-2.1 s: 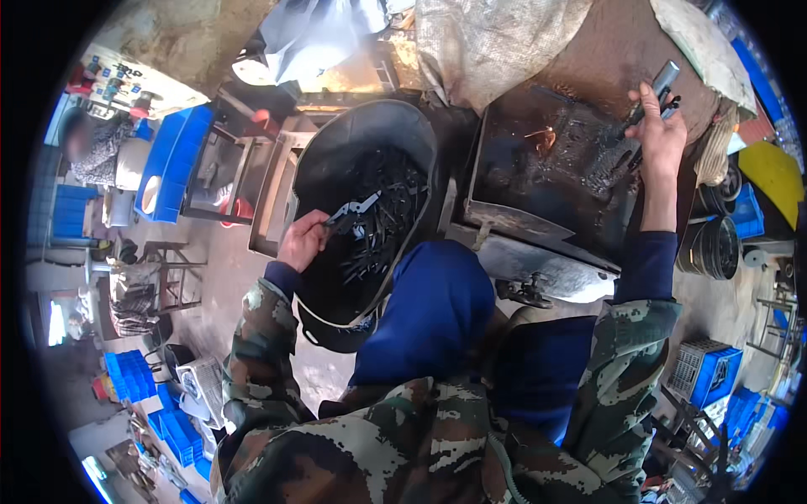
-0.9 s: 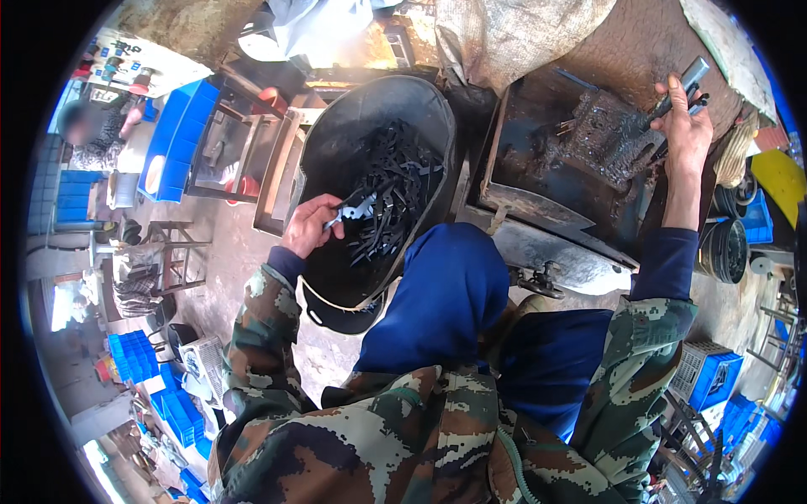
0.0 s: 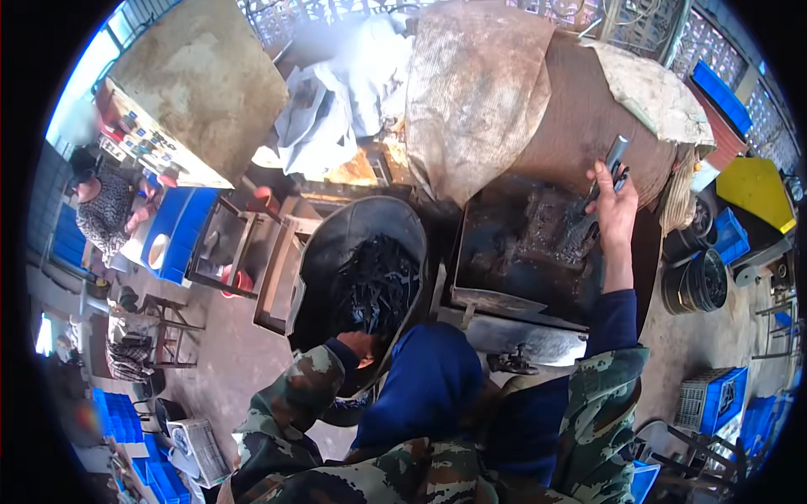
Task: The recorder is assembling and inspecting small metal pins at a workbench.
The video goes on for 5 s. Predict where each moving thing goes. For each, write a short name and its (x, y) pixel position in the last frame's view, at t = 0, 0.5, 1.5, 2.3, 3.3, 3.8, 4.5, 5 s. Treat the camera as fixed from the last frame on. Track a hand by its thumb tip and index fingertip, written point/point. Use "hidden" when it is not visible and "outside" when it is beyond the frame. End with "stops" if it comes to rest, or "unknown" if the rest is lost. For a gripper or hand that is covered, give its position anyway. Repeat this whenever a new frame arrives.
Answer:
steel lever handle with clamp plate: (601, 176) (602, 179) (600, 178) (605, 182) (559, 360) stops
bundle of ground metal pieces: (615, 186) (615, 187) (612, 186) (620, 187) (568, 357) (627, 289) (631, 284) (630, 298)
dark flat metal blanks: hidden hidden (496, 226) (551, 202) (543, 232) (541, 237) (564, 219) (545, 243)
single flat metal blank: (526, 181) (526, 181) (526, 181) (526, 181) (526, 181) (526, 181) (597, 256) (597, 277)
left hand: (375, 351)/(379, 345) (359, 358)/(372, 353) (474, 244)/(493, 220) (547, 208)/(549, 206) (538, 240)/(529, 235) (535, 243)/(531, 235) (563, 236)/(567, 239) (529, 248)/(533, 242)
right hand: (600, 163)/(598, 165) (598, 165)/(599, 163) (597, 163)/(596, 162) (600, 166)/(599, 167) (571, 366)/(555, 345) (623, 270)/(614, 269) (620, 265)/(614, 260) (627, 273)/(616, 275)

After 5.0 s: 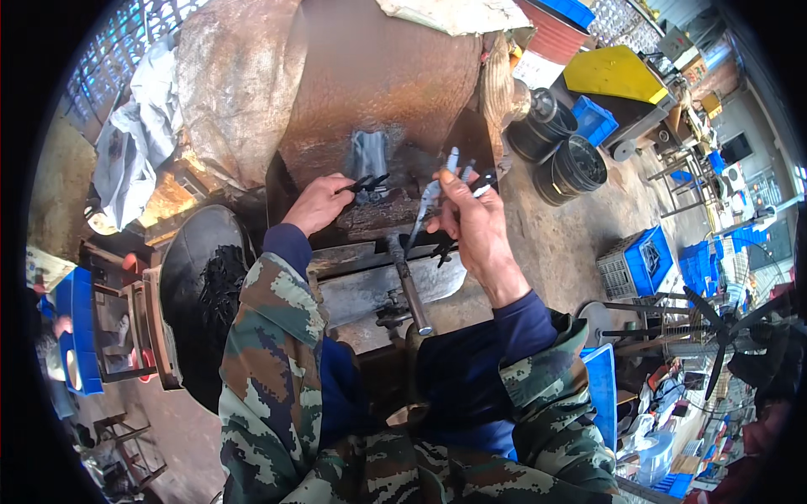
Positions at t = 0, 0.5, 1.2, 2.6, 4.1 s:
steel lever handle with clamp plate: (410, 290) (410, 290) (411, 293) (391, 98) (388, 96)
bundle of ground metal pieces: (464, 197) (483, 208) (426, 290) (414, 101) (408, 103)
dark flat metal blanks: (366, 184) (360, 177) (314, 168) (340, 153) (340, 157)
single flat metal blank: (431, 194) (470, 198) hidden hidden hidden
left hand: (350, 196)/(354, 188) (348, 189)/(351, 186) (313, 179)/(316, 185) (337, 165)/(335, 166) (340, 169)/(339, 169)
right hand: (447, 172)/(438, 180) (497, 169)/(481, 176) (427, 299)/(402, 279) (384, 97)/(391, 94) (378, 96)/(387, 90)

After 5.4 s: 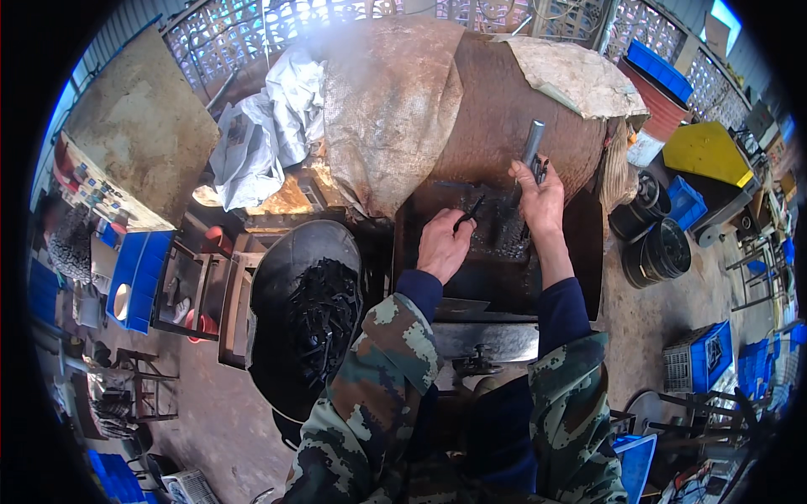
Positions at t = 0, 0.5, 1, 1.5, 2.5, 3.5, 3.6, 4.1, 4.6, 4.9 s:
steel lever handle with clamp plate: (525, 168) (526, 166) (525, 166) (525, 166) (525, 165) (525, 166) (526, 166) (528, 182) (529, 324) (513, 350)
bundle of ground metal pieces: (538, 176) (539, 176) (539, 176) (539, 176) (539, 175) (538, 176) (540, 176) (547, 188) (531, 314) (525, 343)
dark flat metal blanks: (469, 212) (469, 212) (470, 211) (471, 212) (475, 214) (478, 208) (478, 209) (471, 206) (473, 214) (485, 232)
left hand: (469, 223)/(468, 223) (468, 222)/(467, 222) (471, 223)/(466, 221) (471, 224)/(468, 222) (475, 225)/(472, 223) (478, 219)/(479, 222) (479, 221)/(479, 223) (475, 211)/(473, 204) (480, 220)/(473, 221) (480, 241)/(474, 238)
right hand: (515, 164)/(520, 162) (515, 164)/(520, 161) (516, 163)/(520, 162) (515, 163)/(520, 162) (514, 162)/(520, 161) (515, 164)/(519, 162) (514, 162)/(520, 160) (521, 172)/(522, 177) (510, 330)/(515, 308) (528, 350)/(510, 332)

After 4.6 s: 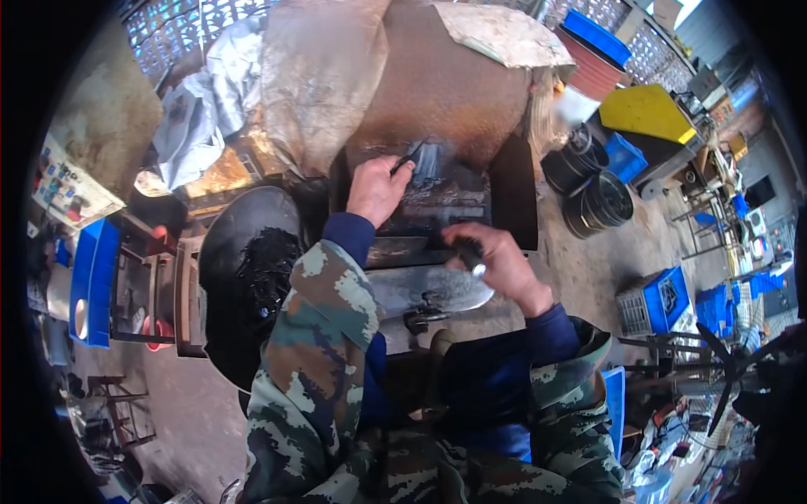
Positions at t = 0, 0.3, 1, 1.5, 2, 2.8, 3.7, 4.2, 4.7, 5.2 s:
steel lever handle with clamp plate: (469, 255) (458, 285) (454, 282) (454, 282) (454, 282) (454, 282) (471, 277) (463, 148) (452, 112) (451, 109)
bundle of ground metal pieces: (470, 247) (470, 278) (492, 198) (497, 200) (504, 203) (518, 222) (485, 276) (479, 157) (467, 120) (465, 117)
dark flat metal blanks: (403, 160) (417, 178) (424, 170) (443, 163) (422, 191) (423, 195) (421, 186) (409, 153) (395, 139) (388, 137)
left hand: (411, 164)/(405, 167) (413, 186)/(408, 185) (423, 181)/(423, 183) (444, 184)/(447, 193) (403, 197)/(408, 189) (397, 189)/(399, 184) (402, 173)/(395, 173) (387, 155)/(385, 151) stops
right hand: (452, 265)/(453, 242) (474, 285)/(452, 268) (480, 178)/(474, 179) (481, 179)/(482, 181) (496, 179)/(488, 186) (508, 192)/(510, 209) (465, 286)/(460, 264) (448, 147)/(457, 144) (440, 110)/(448, 114) (440, 108)/(446, 110)

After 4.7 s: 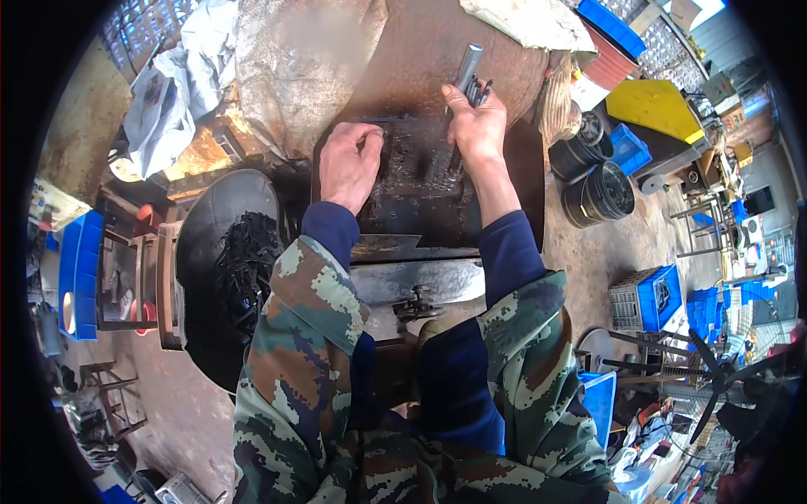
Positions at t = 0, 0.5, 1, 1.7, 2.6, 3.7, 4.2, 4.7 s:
left hand: (377, 134)/(376, 130) (372, 134)/(372, 132) (293, 143)/(298, 135) (270, 288)/(261, 275) (256, 301)/(249, 286) (262, 315)/(253, 306) (250, 323)/(247, 318) (246, 316)/(248, 311)

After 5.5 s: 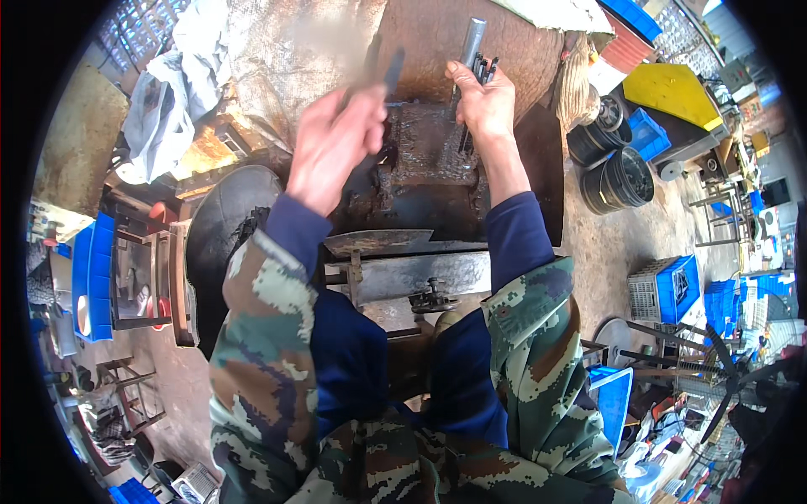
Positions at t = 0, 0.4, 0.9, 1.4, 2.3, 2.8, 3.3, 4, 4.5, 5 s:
steel lever handle with clamp plate: (464, 68) (462, 67) (463, 74) (465, 73) (463, 71) (467, 71) (481, 137) (465, 293) (461, 285) (461, 285)
bundle of ground metal pieces: (480, 78) (480, 77) (485, 81) (487, 80) (484, 80) (486, 80) (506, 148) (481, 278) (519, 194) (516, 181)
dark flat metal blanks: (396, 103) (396, 103) (396, 103) (396, 103) (396, 103) (396, 103) (396, 103) (396, 103) (396, 103) (489, 158)
dark flat metal blanks: (385, 78) (375, 98) (368, 101) (376, 101) (375, 98) (370, 88) (371, 97) (409, 150) (422, 143) (459, 142)
left hand: (381, 87)/(378, 111) (378, 108)/(378, 126) (377, 116)/(381, 126) (379, 117)/(387, 128) (379, 113)/(386, 126) (377, 106)/(382, 118) (378, 115)/(379, 126) (403, 162)/(394, 163) (404, 157)/(400, 154) (471, 169)/(471, 183)
right hand: (448, 64)/(458, 72) (449, 62)/(452, 68) (453, 62)/(454, 71) (452, 63)/(458, 69) (452, 63)/(455, 69) (455, 65)/(455, 76) (463, 140)/(465, 135) (472, 283)/(455, 267) (504, 163)/(502, 166) (495, 155)/(493, 153)

